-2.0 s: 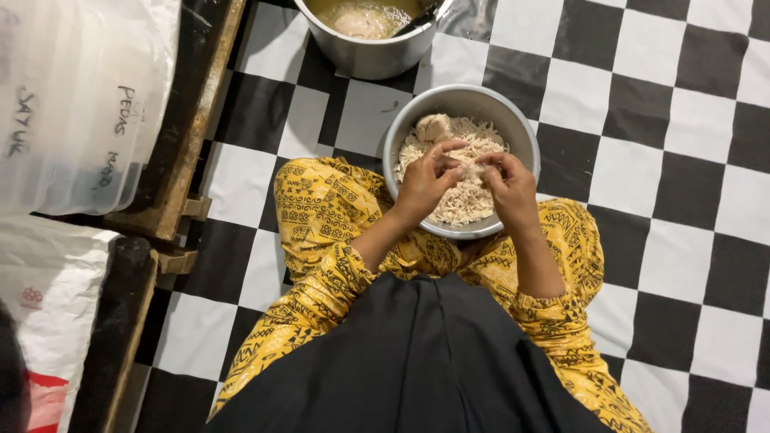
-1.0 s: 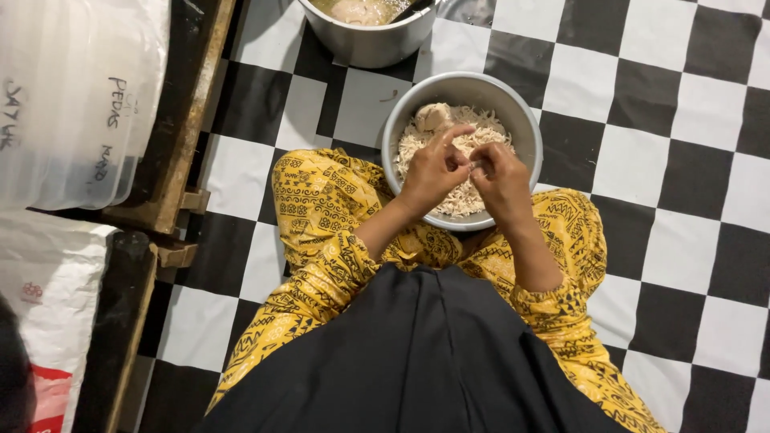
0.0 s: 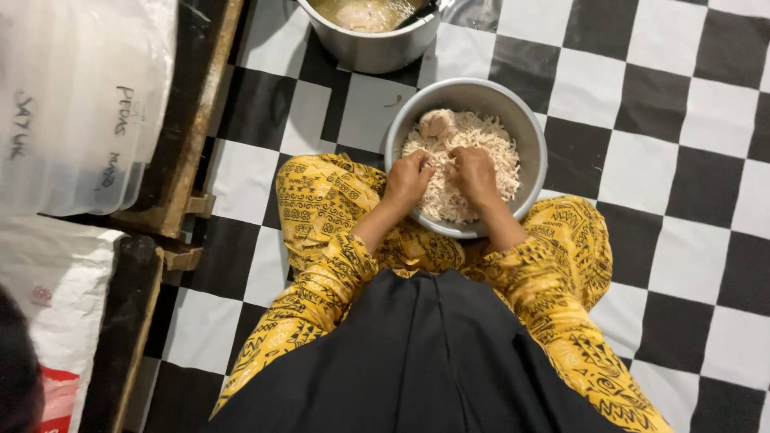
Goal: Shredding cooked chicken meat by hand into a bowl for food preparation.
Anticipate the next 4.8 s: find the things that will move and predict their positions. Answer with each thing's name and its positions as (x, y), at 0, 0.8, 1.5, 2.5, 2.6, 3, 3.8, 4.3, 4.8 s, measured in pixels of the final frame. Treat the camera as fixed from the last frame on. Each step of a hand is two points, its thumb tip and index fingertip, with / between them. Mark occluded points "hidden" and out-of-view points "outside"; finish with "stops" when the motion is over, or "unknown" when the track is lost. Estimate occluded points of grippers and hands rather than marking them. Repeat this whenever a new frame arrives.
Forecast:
left hand: (434, 171)/(433, 163) (444, 150)/(442, 150) (469, 167)/(465, 163) (474, 171)/(472, 163) (478, 168)/(473, 161) (473, 179)/(470, 170) (452, 186)/(458, 186) (445, 200)/(443, 202) (449, 191)/(442, 188)
right hand: (447, 170)/(450, 157) (474, 170)/(479, 169) (490, 162)/(486, 153) (478, 172)/(487, 149) (480, 171)/(488, 144) (501, 167)/(509, 156) (498, 187)/(496, 180) (472, 184)/(470, 178) (481, 178)/(476, 168)

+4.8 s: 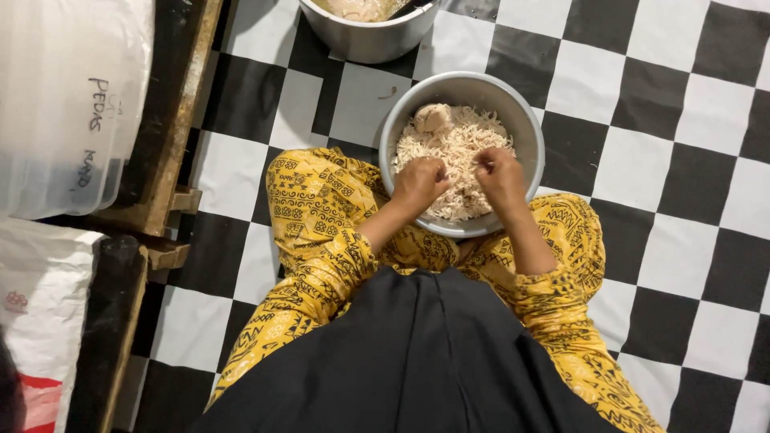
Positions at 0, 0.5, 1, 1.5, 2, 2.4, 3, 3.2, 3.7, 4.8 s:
small piece of cooked chicken: hidden hidden (458, 161) (465, 166) stops
left hand: (447, 182)/(439, 179) (422, 159)/(421, 159) (453, 155)/(449, 152) (455, 155)/(455, 155) (469, 174)/(465, 160) (473, 171)/(470, 158) (471, 172)/(471, 157) (470, 172)/(466, 159) (467, 168)/(465, 158) (472, 173)/(467, 162)
right hand: (479, 170)/(475, 160) (465, 158)/(464, 154) (456, 171)/(466, 150) (481, 163)/(488, 152) (473, 170)/(479, 159) (473, 169)/(477, 158) (479, 174)/(481, 165) (477, 173)/(481, 162) (484, 169)/(481, 159) (468, 174)/(472, 158)

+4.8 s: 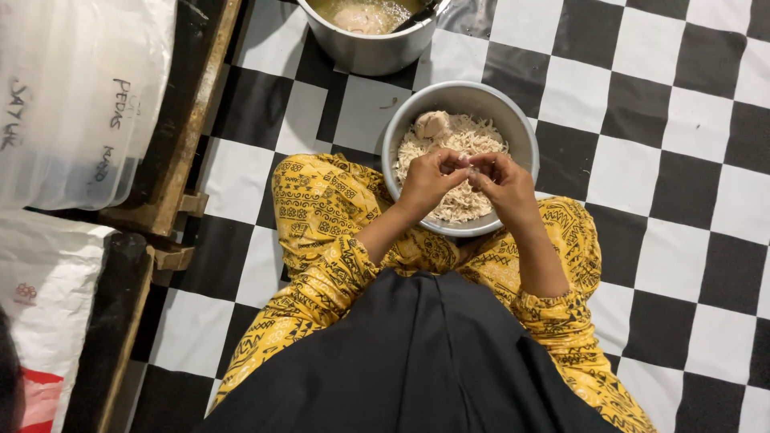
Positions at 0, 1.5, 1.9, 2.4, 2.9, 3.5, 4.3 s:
left hand: (471, 176)/(466, 166) (442, 167)/(444, 163) (463, 165)/(462, 160) (469, 168)/(468, 141) (468, 167)/(467, 153) stops
right hand: (468, 176)/(471, 161) (494, 169)/(489, 161) (483, 164)/(485, 151) (473, 168)/(478, 158) (483, 163)/(479, 158) (475, 171)/(475, 161) (473, 173)/(473, 163)

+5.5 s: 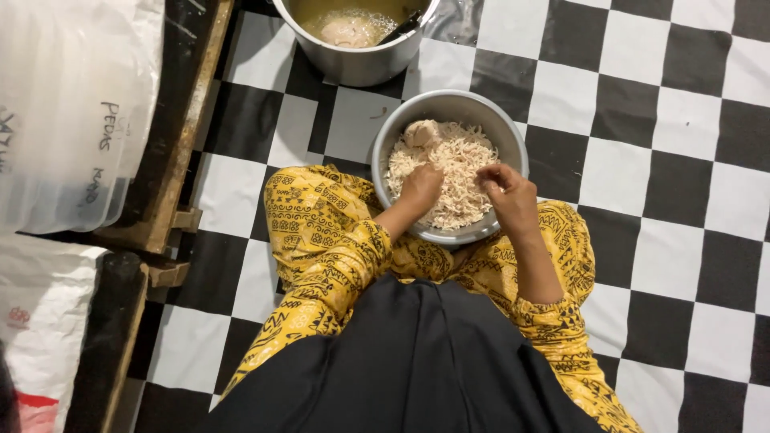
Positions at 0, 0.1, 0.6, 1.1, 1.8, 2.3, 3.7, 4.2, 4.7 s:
left hand: (438, 183)/(439, 181) (439, 183)/(441, 179) (444, 173)/(451, 164) (459, 174)/(456, 158) (442, 162)/(442, 142) (456, 166)/(455, 153) (457, 176)/(456, 160) (456, 175)/(454, 156) (452, 168)/(447, 143)
right hand: (485, 187)/(476, 176) (486, 189)/(478, 180) (470, 172)/(469, 164) (468, 175)/(476, 164) (482, 166)/(484, 156) (464, 170)/(463, 163) (478, 171)/(472, 163) (474, 175)/(464, 170) (460, 180)/(459, 170)

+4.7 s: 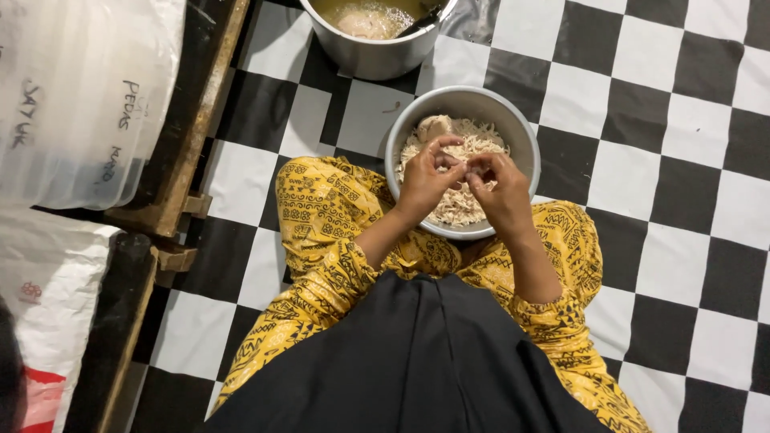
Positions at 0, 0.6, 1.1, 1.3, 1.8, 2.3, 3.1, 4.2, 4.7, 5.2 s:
left hand: (464, 165)/(460, 139) (449, 169)/(456, 136) (458, 175)/(460, 134) (456, 177)/(456, 136) (456, 179)/(470, 132) (460, 178)/(450, 133) (458, 176)/(463, 152) (460, 158)/(463, 130) (459, 191)/(462, 186) (461, 179)/(470, 138)
right hand: (471, 177)/(471, 166) (493, 171)/(485, 166) (463, 178)/(462, 166) (461, 180)/(465, 173) (471, 180)/(463, 172) (475, 175)/(467, 170) (462, 176)/(466, 165) (491, 160)/(482, 153) (471, 193)/(469, 187) (473, 179)/(472, 171)

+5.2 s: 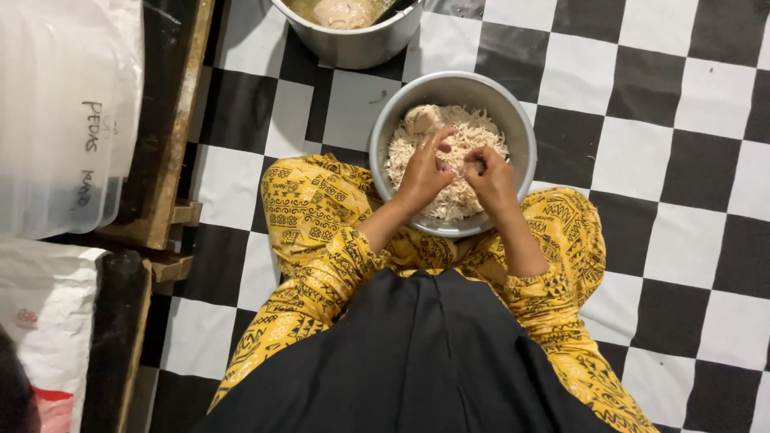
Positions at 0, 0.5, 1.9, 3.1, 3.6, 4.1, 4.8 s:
left hand: (451, 172)/(459, 128) (437, 176)/(444, 126) (462, 182)/(460, 178) (450, 190)/(452, 187) (418, 164)/(420, 164) (440, 161)/(442, 155) (449, 169)/(441, 166)
right hand: (465, 170)/(464, 161) (463, 177)/(461, 168) (472, 184)/(473, 169) (459, 197)/(460, 189) (455, 144)/(462, 142) (446, 166)/(451, 161) (493, 143)/(494, 136)

